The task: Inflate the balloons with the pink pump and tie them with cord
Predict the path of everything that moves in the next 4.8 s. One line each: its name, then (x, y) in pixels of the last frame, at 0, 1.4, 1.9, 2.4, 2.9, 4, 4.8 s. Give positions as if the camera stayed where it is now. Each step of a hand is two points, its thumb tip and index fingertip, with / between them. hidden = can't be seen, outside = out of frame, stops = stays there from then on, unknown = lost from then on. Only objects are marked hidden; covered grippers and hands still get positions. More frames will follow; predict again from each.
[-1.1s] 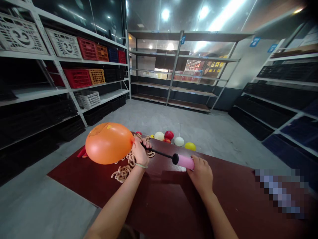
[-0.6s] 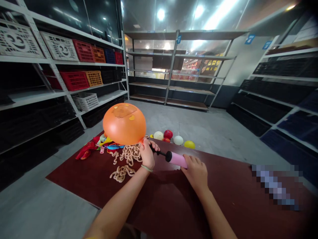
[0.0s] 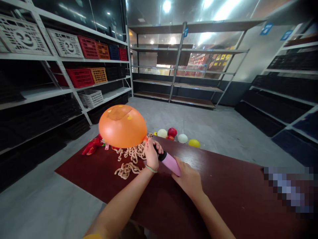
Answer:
orange printed balloon: (123, 126) (108, 148) (124, 127) (111, 144) (114, 132) (111, 149) (114, 149)
pink hand pump: (170, 163) (184, 160) (174, 160) (177, 161) (184, 159) (187, 160) (190, 160)
left hand: (151, 137)/(154, 145) (140, 134)/(144, 140) (150, 137)/(154, 145) (145, 136)/(148, 142) (146, 135)/(150, 142) (140, 134)/(144, 140) (145, 135)/(149, 141)
right hand: (178, 170)/(175, 158) (193, 165)/(191, 155) (182, 167)/(180, 156) (185, 167)/(184, 158) (193, 164)/(190, 154) (194, 164)/(194, 156) (198, 165)/(196, 155)

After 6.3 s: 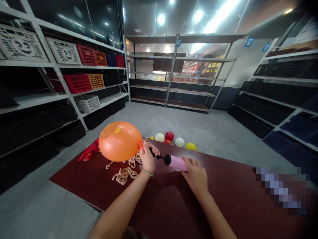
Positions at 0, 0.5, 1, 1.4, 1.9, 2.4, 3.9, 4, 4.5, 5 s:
orange printed balloon: (120, 141) (118, 145) (110, 147) (121, 138) (109, 146) (124, 133) (152, 129) (154, 132) (165, 136) (173, 142)
pink hand pump: (177, 163) (171, 165) (183, 162) (169, 165) (185, 162) (171, 164) (169, 173) (169, 173) stops
left hand: (147, 140)/(150, 147) (145, 142)/(148, 148) (140, 139)/(145, 146) (147, 139)/(150, 148) (138, 137)/(142, 144) (149, 142)/(152, 149) (157, 152)/(151, 161) (158, 154)/(152, 162) (160, 158)/(155, 162) (159, 157)/(156, 159)
right hand: (185, 168)/(183, 158) (178, 172)/(178, 162) (191, 166)/(189, 157) (176, 173)/(175, 163) (192, 167)/(190, 158) (177, 173)/(175, 160) (174, 175)/(171, 163) (175, 172)/(172, 162) (172, 161)/(163, 154) (161, 158)/(154, 149)

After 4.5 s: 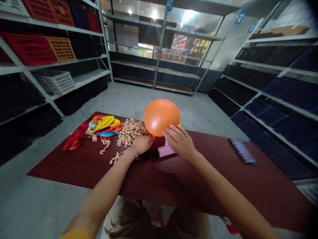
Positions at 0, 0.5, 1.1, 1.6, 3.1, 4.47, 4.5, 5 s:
orange printed balloon: (162, 118) (169, 122) (173, 123) (176, 121) (150, 109) (172, 126) (172, 126) (175, 125)
beige cord piece: hidden hidden hidden hidden (140, 137) (179, 118) (179, 118) (168, 123)
left hand: (157, 139)/(151, 142) (155, 138)/(152, 140) (151, 129)/(151, 137) (155, 134)/(155, 136) (139, 125)/(139, 125) (159, 142)/(160, 142) stops
right hand: (170, 141)/(162, 134) (158, 139)/(150, 130) (160, 131)/(155, 128) (162, 131)/(156, 128) (139, 137)/(143, 138) (187, 112)/(190, 113) (185, 113)/(189, 114) (172, 119)/(173, 119)

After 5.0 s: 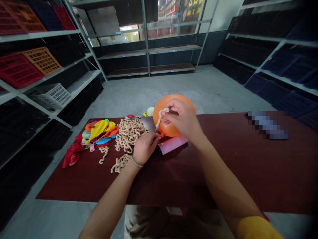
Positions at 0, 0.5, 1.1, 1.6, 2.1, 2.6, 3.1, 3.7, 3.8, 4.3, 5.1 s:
orange printed balloon: (173, 114) (171, 114) (162, 112) (135, 103) (147, 110) (143, 110) (154, 112) (159, 113) (162, 115) (160, 115) (156, 112)
beige cord piece: (161, 116) (155, 122) (147, 122) (145, 121) (149, 120) (150, 121) (153, 124) (154, 129) (154, 130) (149, 127) (148, 129)
left hand: (160, 138)/(160, 138) (148, 129)/(149, 130) (143, 126)/(143, 127) (142, 126)/(141, 126) (138, 124)/(138, 125) (142, 129)/(143, 123) (153, 135)/(154, 135) (150, 130)/(149, 138) (151, 131)/(149, 140) (151, 132)/(151, 142) (146, 127)/(150, 137)
right hand: (165, 110)/(166, 110) (156, 118)/(156, 123) (152, 119)/(151, 122) unknown

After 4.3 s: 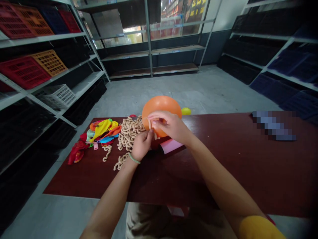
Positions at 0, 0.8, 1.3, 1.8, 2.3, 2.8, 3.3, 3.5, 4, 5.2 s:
orange printed balloon: (161, 114) (158, 111) (157, 110) (157, 110) (157, 110) (158, 109) (158, 110) (160, 109) (159, 110) (161, 112)
beige cord piece: (151, 126) (150, 128) (148, 128) (147, 129) (145, 129) (144, 129) (146, 131) (146, 130) (147, 128) (148, 123)
left hand: (153, 131)/(153, 141) (148, 126)/(152, 136) (151, 128)/(149, 131) (154, 132)/(152, 132) (152, 131)/(149, 131) (146, 129)/(145, 129) (148, 131)/(146, 130) (148, 130)/(147, 129) (147, 127)/(146, 128) (143, 124)/(144, 126)
right hand: (156, 122)/(150, 120) (153, 126)/(154, 128) (156, 126)/(157, 129) (154, 124)/(152, 127) (153, 127)/(152, 130) (152, 125)/(151, 128) (152, 127)/(152, 131) (153, 125)/(151, 126) (153, 127)/(152, 126) (162, 125)/(161, 101)

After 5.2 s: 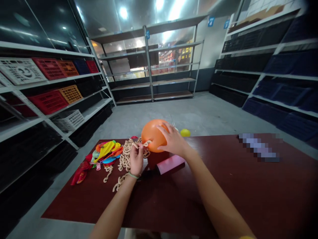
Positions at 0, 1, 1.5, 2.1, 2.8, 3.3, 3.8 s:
orange printed balloon: (157, 135) (167, 131) hidden hidden hidden hidden hidden
pink hand pump: (170, 164) (170, 164) (170, 164) (170, 164) (170, 164) (166, 163) (175, 154)
uninflated orange balloon: (118, 153) (118, 153) (118, 153) (118, 153) (119, 152) (136, 139) (138, 145)
left hand: (142, 146)/(143, 147) (135, 145)/(136, 145) (103, 167)/(104, 165) (113, 157)/(113, 152) (117, 151)/(119, 153) (134, 143)/(135, 138) (132, 145)/(135, 140)
right hand: (158, 146)/(156, 127) (154, 141)/(153, 142) (133, 173)/(132, 173) (133, 177)/(132, 177) (136, 170)/(135, 169) (166, 169)/(163, 156) (179, 159)/(177, 150)

